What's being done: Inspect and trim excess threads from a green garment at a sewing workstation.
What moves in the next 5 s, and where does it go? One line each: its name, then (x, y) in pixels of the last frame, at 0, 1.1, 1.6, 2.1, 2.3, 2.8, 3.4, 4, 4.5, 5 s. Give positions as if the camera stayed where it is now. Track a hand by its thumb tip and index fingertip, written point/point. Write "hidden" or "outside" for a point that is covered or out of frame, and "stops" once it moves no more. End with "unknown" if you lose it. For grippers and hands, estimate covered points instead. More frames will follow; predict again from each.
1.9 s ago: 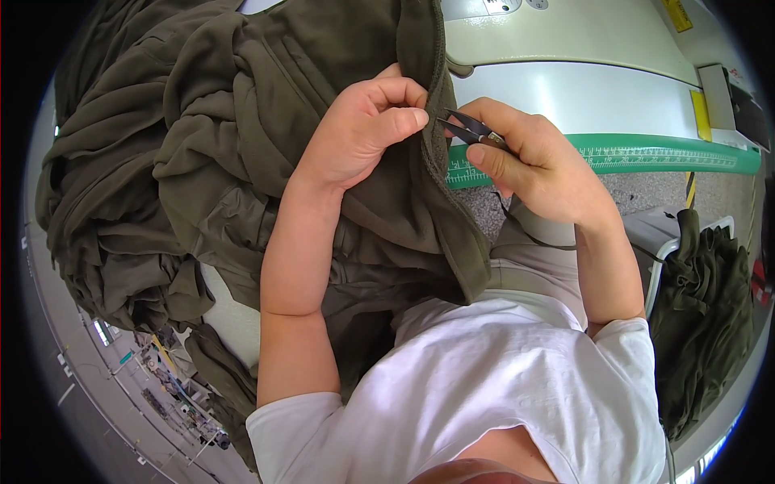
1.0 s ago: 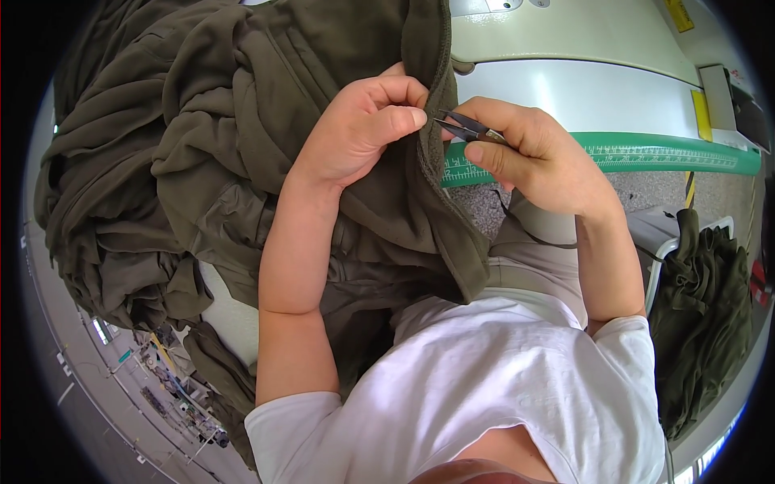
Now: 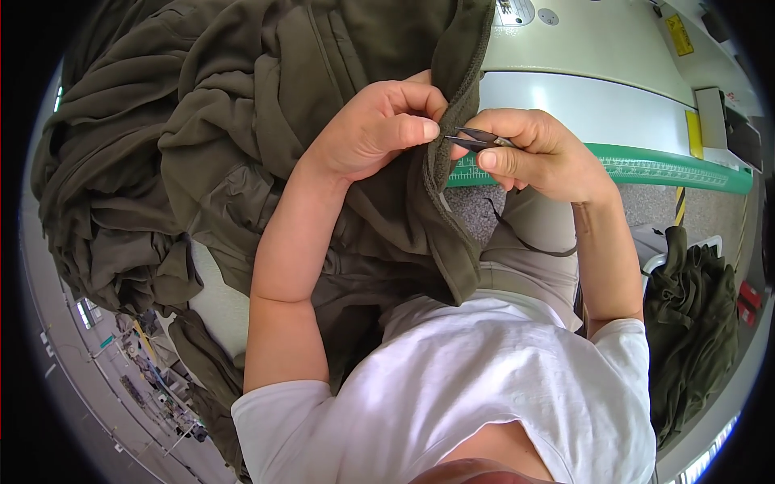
olive green fleece garment: (363, 196) (374, 188) (379, 189) (386, 199) (383, 203) (380, 199) (376, 192) (379, 188) (379, 186) (382, 182)
black thread snips: (484, 140) (506, 157) (518, 148) (639, 74) (649, 76) (673, 81) stops
left hand: (436, 130)/(442, 137) (453, 126)/(459, 113) (468, 133)/(465, 86) (456, 108)/(423, 54) (453, 109)/(419, 56) (444, 95)/(411, 48) (455, 85)/(447, 41) (467, 97)/(448, 42) stops
right hand: (474, 158)/(458, 156) (462, 178)/(483, 151) (486, 157)/(486, 130) (635, 97)/(638, 76) (631, 91)/(634, 63) (515, 190)/(525, 190) (576, 110)/(573, 97) (494, 63)/(494, 56) (486, 52)/(478, 57) (522, 60)/(518, 63)

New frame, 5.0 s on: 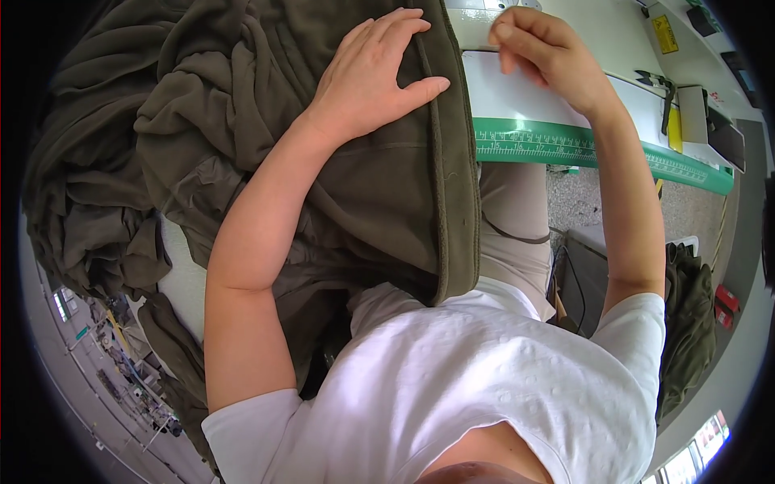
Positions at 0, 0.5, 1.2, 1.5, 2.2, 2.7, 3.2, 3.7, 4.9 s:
olive green fleece garment: (349, 163) (350, 161) (353, 165) (350, 163) (343, 170) (343, 170) (343, 170) (335, 164) (336, 177)
narrow olive fabric strip: (516, 238) (516, 238) (516, 238) (516, 238) (551, 279) (525, 263) (476, 225) (428, 293) (473, 134)
left hand: (438, 80)/(426, 24) (441, 78)/(430, 23) (442, 77)/(424, 24) (438, 74)/(420, 21) (526, 318)/(517, 298) (439, 295)/(419, 291) (446, 10)/outside outside (405, 7)/(409, 0)
right hand: (496, 47)/(491, 50) (603, 154)/(595, 152) (452, 174)/(456, 168) (545, 197)/(553, 195) (578, 291)/(582, 285) (554, 275)/(551, 252) (478, 242)/(465, 214) (477, 290)/(471, 282) (428, 10)/(432, 15)

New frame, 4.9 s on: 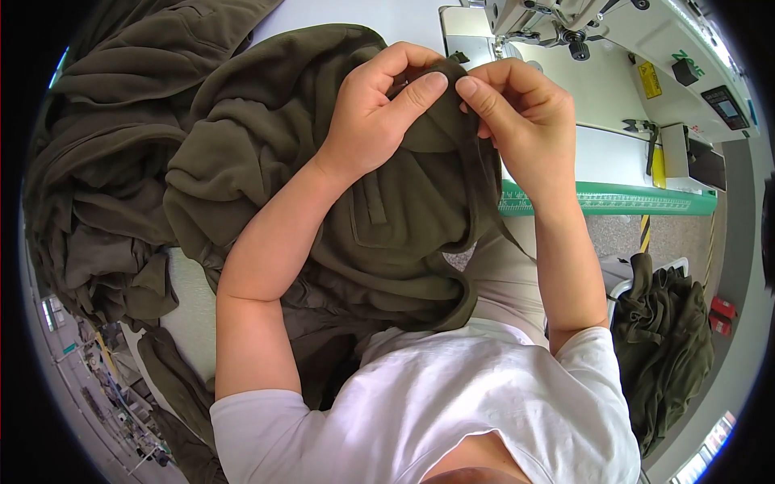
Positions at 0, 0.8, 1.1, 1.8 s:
narrow olive fabric strip: (489, 194) (497, 189) (499, 193) (503, 209)
left hand: (443, 81)/(444, 73) (439, 75)/(435, 86) (435, 75)/(427, 94) (428, 81)/(424, 91)
right hand: (462, 85)/(464, 90) (449, 78)/(460, 87) (457, 99)/(465, 97) (452, 117)/(458, 121)

